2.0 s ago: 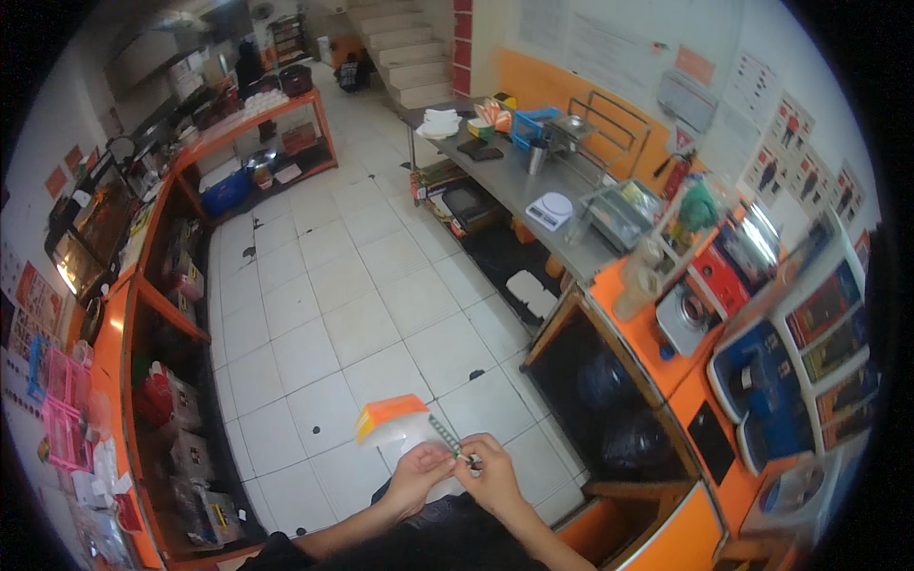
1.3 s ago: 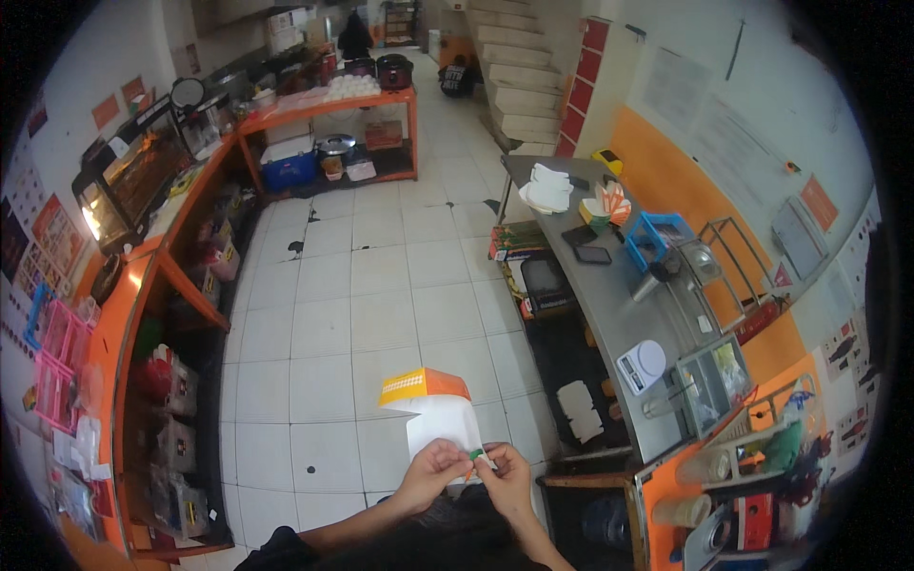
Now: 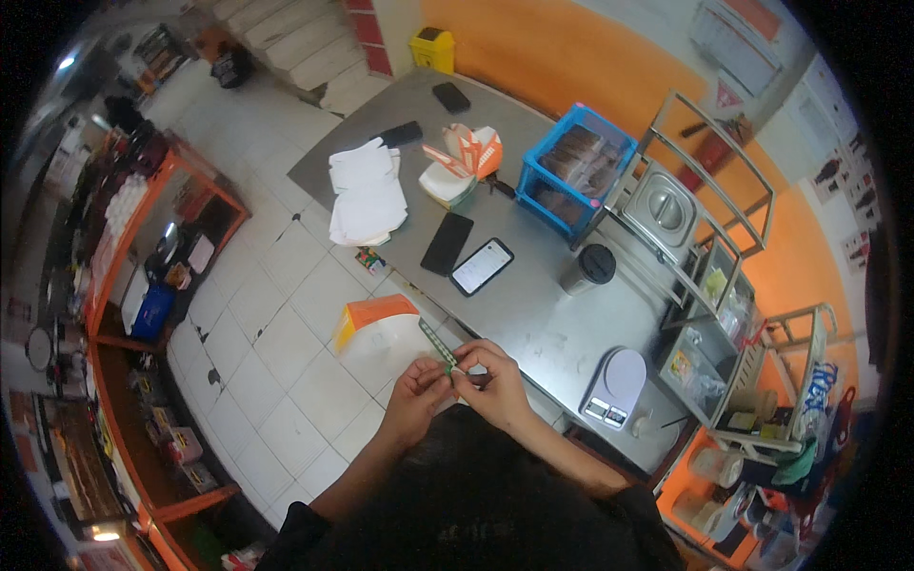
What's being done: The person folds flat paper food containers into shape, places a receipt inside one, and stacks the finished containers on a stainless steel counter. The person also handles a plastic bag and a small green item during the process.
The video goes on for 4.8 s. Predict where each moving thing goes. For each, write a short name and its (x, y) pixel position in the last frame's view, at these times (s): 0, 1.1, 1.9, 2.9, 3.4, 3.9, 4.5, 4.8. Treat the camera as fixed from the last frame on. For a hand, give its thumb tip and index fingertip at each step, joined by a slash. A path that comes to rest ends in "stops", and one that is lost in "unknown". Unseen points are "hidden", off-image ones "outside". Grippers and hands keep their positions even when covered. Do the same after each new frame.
orange and white paper food container: (391, 340) (365, 272) (354, 272) (373, 277) (372, 276) (364, 275) (361, 273) (381, 270)
left hand: (446, 378)/(440, 368) (395, 320)/(384, 312) (395, 322)/(391, 312) (404, 335)/(395, 325) (404, 332)/(398, 324) (399, 327)/(395, 317) (399, 325)/(394, 311) (400, 321)/(400, 302)
right hand: (456, 376)/(462, 373) (405, 316)/(409, 309) (404, 313)/(402, 309) (410, 335)/(418, 328) (412, 331)/(418, 324) (407, 325)/(410, 322) (403, 329)/(408, 318) (421, 311)/(429, 298)

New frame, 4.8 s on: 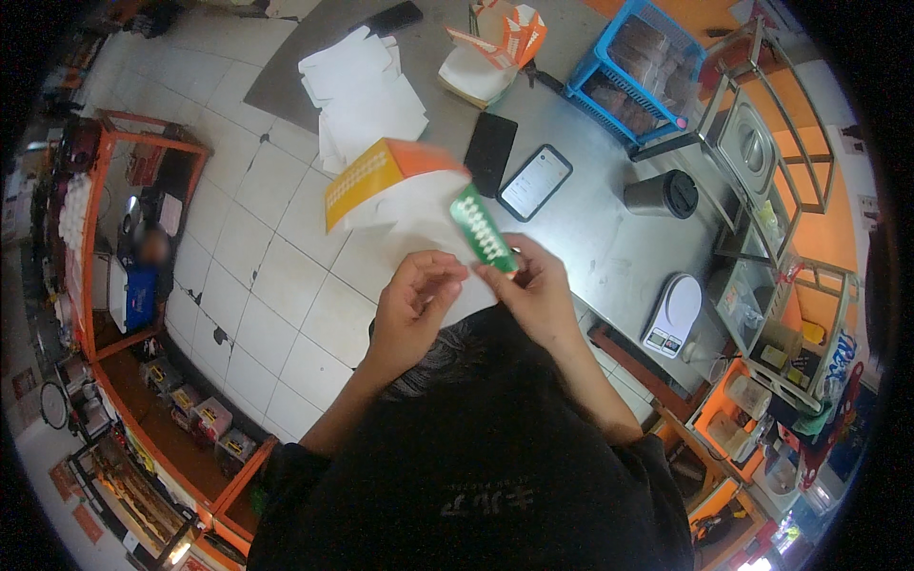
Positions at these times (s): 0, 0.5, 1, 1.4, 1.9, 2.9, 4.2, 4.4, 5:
orange and white paper food container: (417, 217) (410, 212) (391, 272) (411, 268) (413, 270) (470, 247) (495, 202) (499, 150) (488, 80)
left hand: (461, 290)/(457, 263) (440, 288)/(441, 269) (412, 276)/(406, 264) (429, 296)/(417, 277) (432, 307)/(420, 287) (443, 285)/(449, 266) (423, 179)/(431, 158) (415, 133)/(417, 121) (444, 108)/(453, 85)
right hand: (483, 267)/(488, 245) (448, 300)/(457, 224) (449, 300)/(441, 282) (457, 316)/(449, 301) (460, 334)/(453, 315) (484, 277)/(480, 243) (522, 217)/(523, 214) (530, 165)/(536, 169) (509, 107)/(519, 107)

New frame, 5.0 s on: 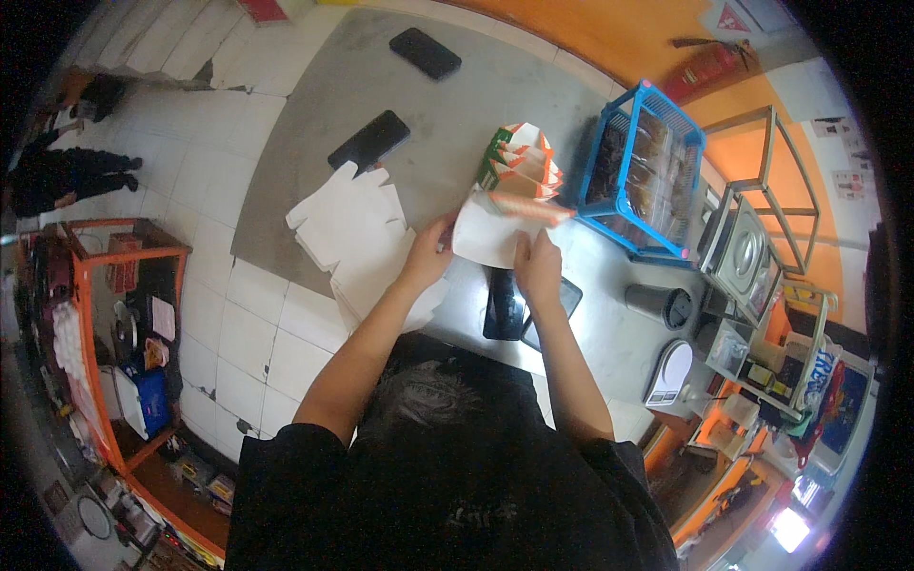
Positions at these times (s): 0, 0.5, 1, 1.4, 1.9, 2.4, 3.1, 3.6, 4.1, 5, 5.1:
orange and white paper food container: (361, 243) (361, 243) (361, 243) (370, 243) (377, 258) (374, 342) (378, 403) (403, 429) (443, 402) (392, 386) (390, 382)
left hand: (452, 242)/(456, 213) (477, 217)/(465, 177) (469, 231)/(449, 185) (423, 320)/(400, 262) (387, 313)/(391, 294) (389, 353)/(392, 337) (428, 387)/(410, 373) (440, 379)/(420, 357) (452, 400)/(445, 377) (447, 407)/(443, 372) (441, 407)/(440, 370)
right hand: (519, 240)/(527, 233) (513, 240)/(529, 228) (511, 250)/(550, 220) (519, 289)/(534, 267) (486, 297)/(478, 277) (475, 367)/(446, 355) (474, 412)/(472, 397) (486, 425)/(482, 415) (490, 396)/(485, 368) (471, 419)/(468, 414) (469, 421)/(471, 416)

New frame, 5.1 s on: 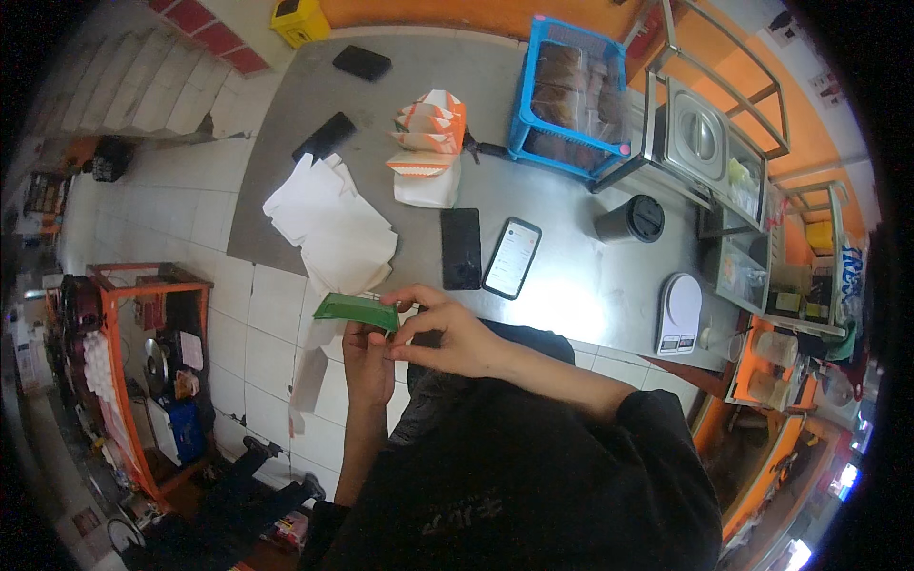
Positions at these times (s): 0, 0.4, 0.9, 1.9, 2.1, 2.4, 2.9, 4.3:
orange and white paper food container: (340, 328) (397, 338) (331, 290) (366, 311) (365, 313) (367, 321) (364, 315) (374, 297)
left hand: (370, 333)/(378, 306) (436, 351)/(417, 316) (382, 328)/(371, 314) (396, 325)/(387, 313) (399, 328)/(386, 310) (396, 327)/(370, 299) (424, 311)/(406, 285) (405, 319)/(402, 312)
right hand: (399, 346)/(402, 341) (426, 293)/(437, 289) (405, 337)/(392, 280) (412, 333)/(404, 323) (414, 336)/(403, 324) (416, 334)/(396, 304) (428, 291)/(415, 271) (416, 318)/(417, 310)

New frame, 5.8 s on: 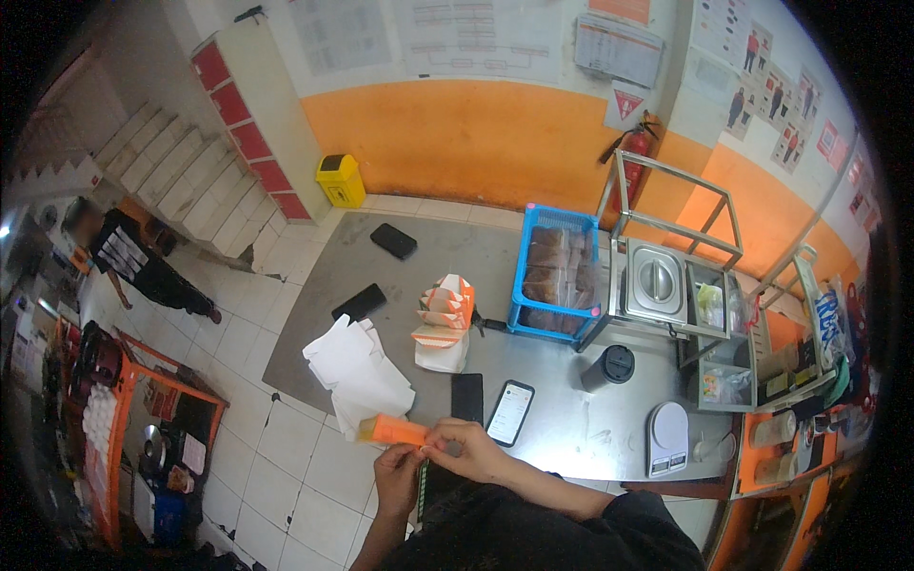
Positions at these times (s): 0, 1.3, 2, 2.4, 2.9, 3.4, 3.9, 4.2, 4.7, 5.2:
orange and white paper food container: (397, 440) (404, 432) (414, 440) (402, 440) (379, 446) (357, 441) (352, 447) (348, 449) (395, 405) (400, 448)
left hand: (424, 454)/(421, 448) (418, 455)/(417, 440) (443, 483)/(440, 463) (396, 444)/(415, 436) (390, 436)/(397, 426) (421, 453)/(411, 437) (420, 453)/(409, 438) (411, 449)/(404, 433) (433, 462)/(422, 440) (409, 445)/(403, 436)
right hand: (428, 453)/(430, 445) (430, 458)/(432, 447) (444, 456)/(454, 438) (424, 492)/(402, 454) (426, 464)/(415, 449) (431, 448)/(427, 439) (430, 449)/(425, 444) (427, 451)/(422, 442) (446, 425)/(448, 416) (431, 449)/(421, 425)

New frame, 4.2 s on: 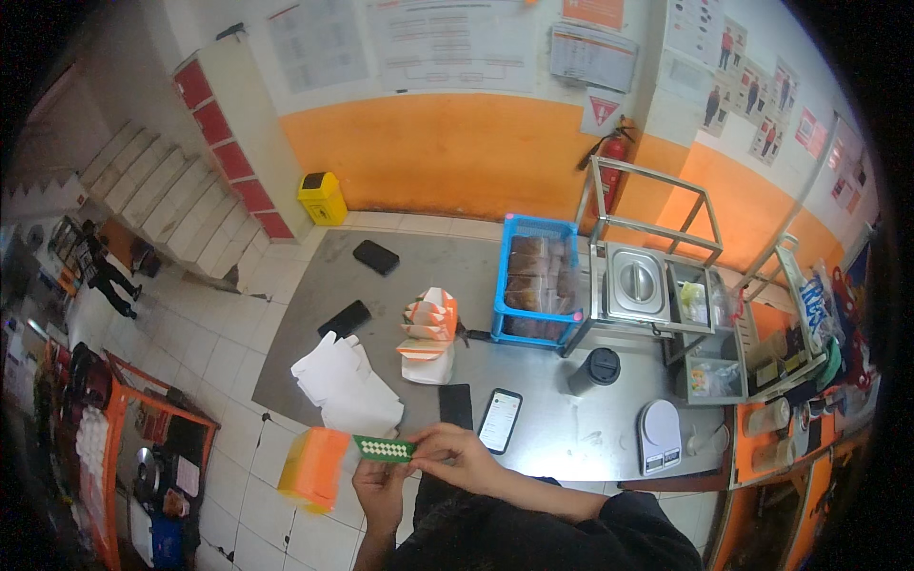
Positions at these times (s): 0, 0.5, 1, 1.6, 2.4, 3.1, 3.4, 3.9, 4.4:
orange and white paper food container: (340, 464) (384, 419) (392, 460) (386, 452) (405, 451) (439, 478) (433, 461) (464, 445) (435, 391)
left hand: (403, 461)/(395, 446) (425, 473)/(413, 452) (400, 457)/(393, 448) (401, 458)/(398, 455) (409, 461)/(409, 447) (402, 463)/(408, 462) (395, 457)/(407, 464) (404, 415)/(406, 403) (413, 376)/(411, 358)
right hand: (418, 462)/(413, 453) (436, 436)/(437, 427) (423, 459)/(411, 437) (422, 458)/(413, 450) (422, 456)/(415, 433) (445, 447)/(437, 447) (451, 445)/(446, 448) (472, 435)/(473, 426) (462, 385)/(464, 375)

